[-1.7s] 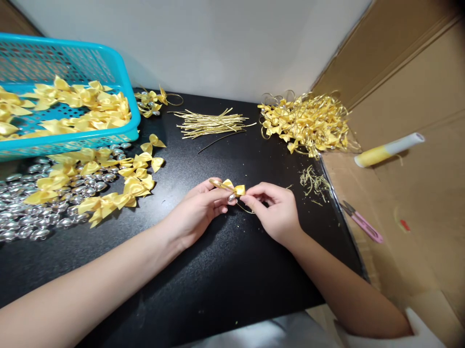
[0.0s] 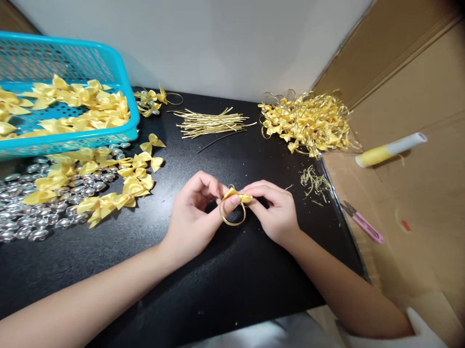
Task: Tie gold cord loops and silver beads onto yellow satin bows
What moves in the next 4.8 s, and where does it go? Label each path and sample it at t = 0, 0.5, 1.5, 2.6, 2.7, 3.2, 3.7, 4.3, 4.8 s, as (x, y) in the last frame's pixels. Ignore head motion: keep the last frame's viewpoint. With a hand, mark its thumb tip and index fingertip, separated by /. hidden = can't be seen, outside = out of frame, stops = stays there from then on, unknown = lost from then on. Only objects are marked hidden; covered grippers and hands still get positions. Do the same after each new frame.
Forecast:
yellow satin bow with gold loop and silver bead: (237, 197) (232, 188) stops
left hand: (245, 201)/(217, 201) (236, 193)/(218, 189) (233, 191)/(224, 185) (233, 190)/(225, 187) (232, 190)/(226, 186) (233, 193)/(224, 187) (233, 192)/(224, 188) (233, 193)/(221, 185) (236, 193)/(218, 189)
right hand: (245, 197)/(240, 202) (248, 196)/(243, 199) (248, 195)/(244, 201) (248, 197)/(246, 203) (249, 196)/(247, 203) (251, 196)/(246, 204) (255, 195)/(248, 203) stops

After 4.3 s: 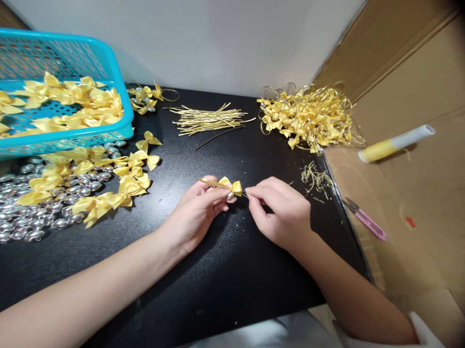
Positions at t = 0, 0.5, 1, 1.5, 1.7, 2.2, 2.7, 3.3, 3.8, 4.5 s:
left hand: (231, 191)/(218, 183) (234, 191)/(216, 187) (233, 193)/(216, 186) (233, 193)/(217, 186) (233, 193)/(217, 186) (234, 193)/(215, 188) (235, 193)/(214, 191) (235, 193)/(214, 189) (238, 195)/(214, 195) (235, 191)/(212, 194)
right hand: (255, 195)/(244, 200) (254, 193)/(245, 201) (254, 191)/(248, 200) (254, 192)/(247, 201) (255, 192)/(246, 200) (254, 193)/(244, 201) (252, 193)/(242, 201) (248, 194)/(243, 200) (247, 195)/(242, 204) (241, 194)/(240, 192)

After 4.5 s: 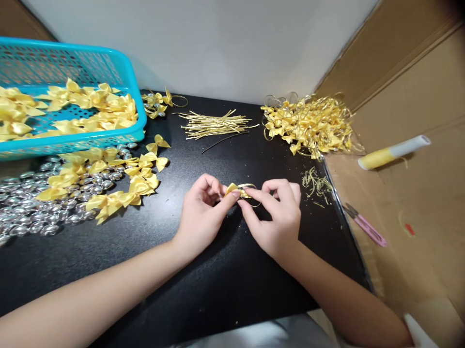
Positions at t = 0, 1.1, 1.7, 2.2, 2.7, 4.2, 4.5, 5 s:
yellow satin bow with gold loop and silver bead: (238, 192) (233, 180) (240, 192) (249, 207) (249, 206) (246, 200) (245, 197) (243, 194)
needle with gold thread: (246, 189) (394, 165) (337, 160) (254, 201) (255, 197) (259, 185) (255, 190) (273, 181)
left hand: (239, 193)/(217, 195) (234, 182)/(214, 184) (244, 192)/(224, 190) (252, 210)/(235, 207) (253, 209)/(235, 205) (249, 201)/(235, 198) (248, 198)/(233, 196) (247, 194)/(230, 189)
right hand: (244, 196)/(244, 194) (377, 162)/(386, 165) (339, 159)/(343, 158) (257, 195)/(254, 198) (257, 192)/(255, 194) (260, 186)/(258, 187) (259, 190)/(257, 191) (277, 177)/(275, 177)

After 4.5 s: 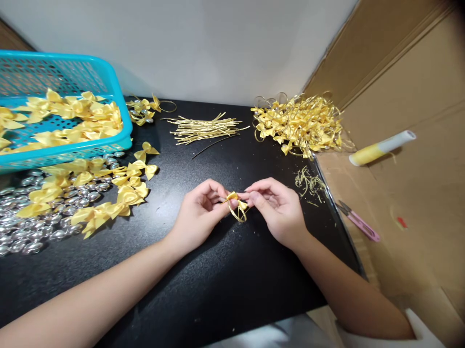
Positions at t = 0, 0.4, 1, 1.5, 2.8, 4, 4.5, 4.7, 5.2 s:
yellow satin bow with gold loop and silver bead: (237, 202) (235, 198) (225, 183) (223, 183) (241, 213) (236, 200) stops
needle with gold thread: (246, 194) (264, 184) (330, 191) (269, 236) (264, 224) (420, 151) (398, 160) (399, 160) (273, 193)
left hand: (240, 202)/(225, 201) (238, 199)/(222, 194) (224, 179)/(219, 178) (223, 179)/(218, 178) (241, 214)/(241, 214) (240, 198)/(241, 197) (242, 200)/(241, 200) (244, 200)/(242, 199) (238, 198)/(242, 193)
right hand: (250, 194)/(248, 195) (267, 180)/(265, 180) (332, 194)/(333, 197) (273, 233)/(271, 238) (251, 225)/(253, 212) (396, 155)/(418, 152) (378, 161)/(396, 160) (380, 158)/(398, 159) (274, 195)/(268, 191)

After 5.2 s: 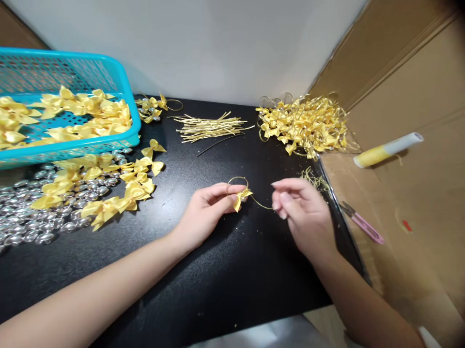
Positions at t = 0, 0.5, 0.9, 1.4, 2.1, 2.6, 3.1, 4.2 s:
yellow satin bow with gold loop and silver bead: (241, 197) (247, 198) (247, 198) (247, 199) (247, 200) (249, 201) stops
needle with gold thread: (278, 191) (253, 202) stops
left hand: (242, 196)/(246, 191) (249, 202)/(250, 194) (250, 208)/(249, 194) (250, 211)/(251, 196) (251, 212)/(250, 193) (250, 213)/(250, 194) (242, 202)/(243, 203) (242, 204)/(243, 207)
right hand: (279, 193)/(273, 189) (255, 205)/(255, 211) (256, 208)/(258, 217) (255, 210)/(258, 219) (255, 209)/(256, 218) (252, 207)/(255, 215) stops

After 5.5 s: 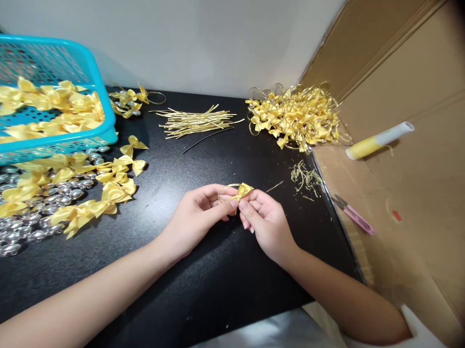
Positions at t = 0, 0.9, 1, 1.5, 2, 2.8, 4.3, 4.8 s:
yellow satin bow with gold loop and silver bead: (242, 192) (238, 192) (238, 191) (237, 196) (239, 197) (233, 191) stops
needle with gold thread: (240, 200) (237, 202) (238, 202) (239, 202) (240, 202) (245, 205) (410, 181) (401, 128)
left hand: (241, 204)/(238, 196) (236, 197)/(228, 193) (234, 194)/(227, 194) (235, 194)/(226, 195) (237, 194)/(230, 190) (235, 198)/(219, 190) (233, 196)/(213, 189) (231, 195)/(212, 190)
right hand: (239, 200)/(242, 210) (238, 205)/(240, 214) (239, 205)/(240, 213) (243, 207)/(240, 215) (244, 206)/(240, 217) (241, 205)/(238, 206) (372, 174)/(399, 174) (372, 126)/(398, 126)

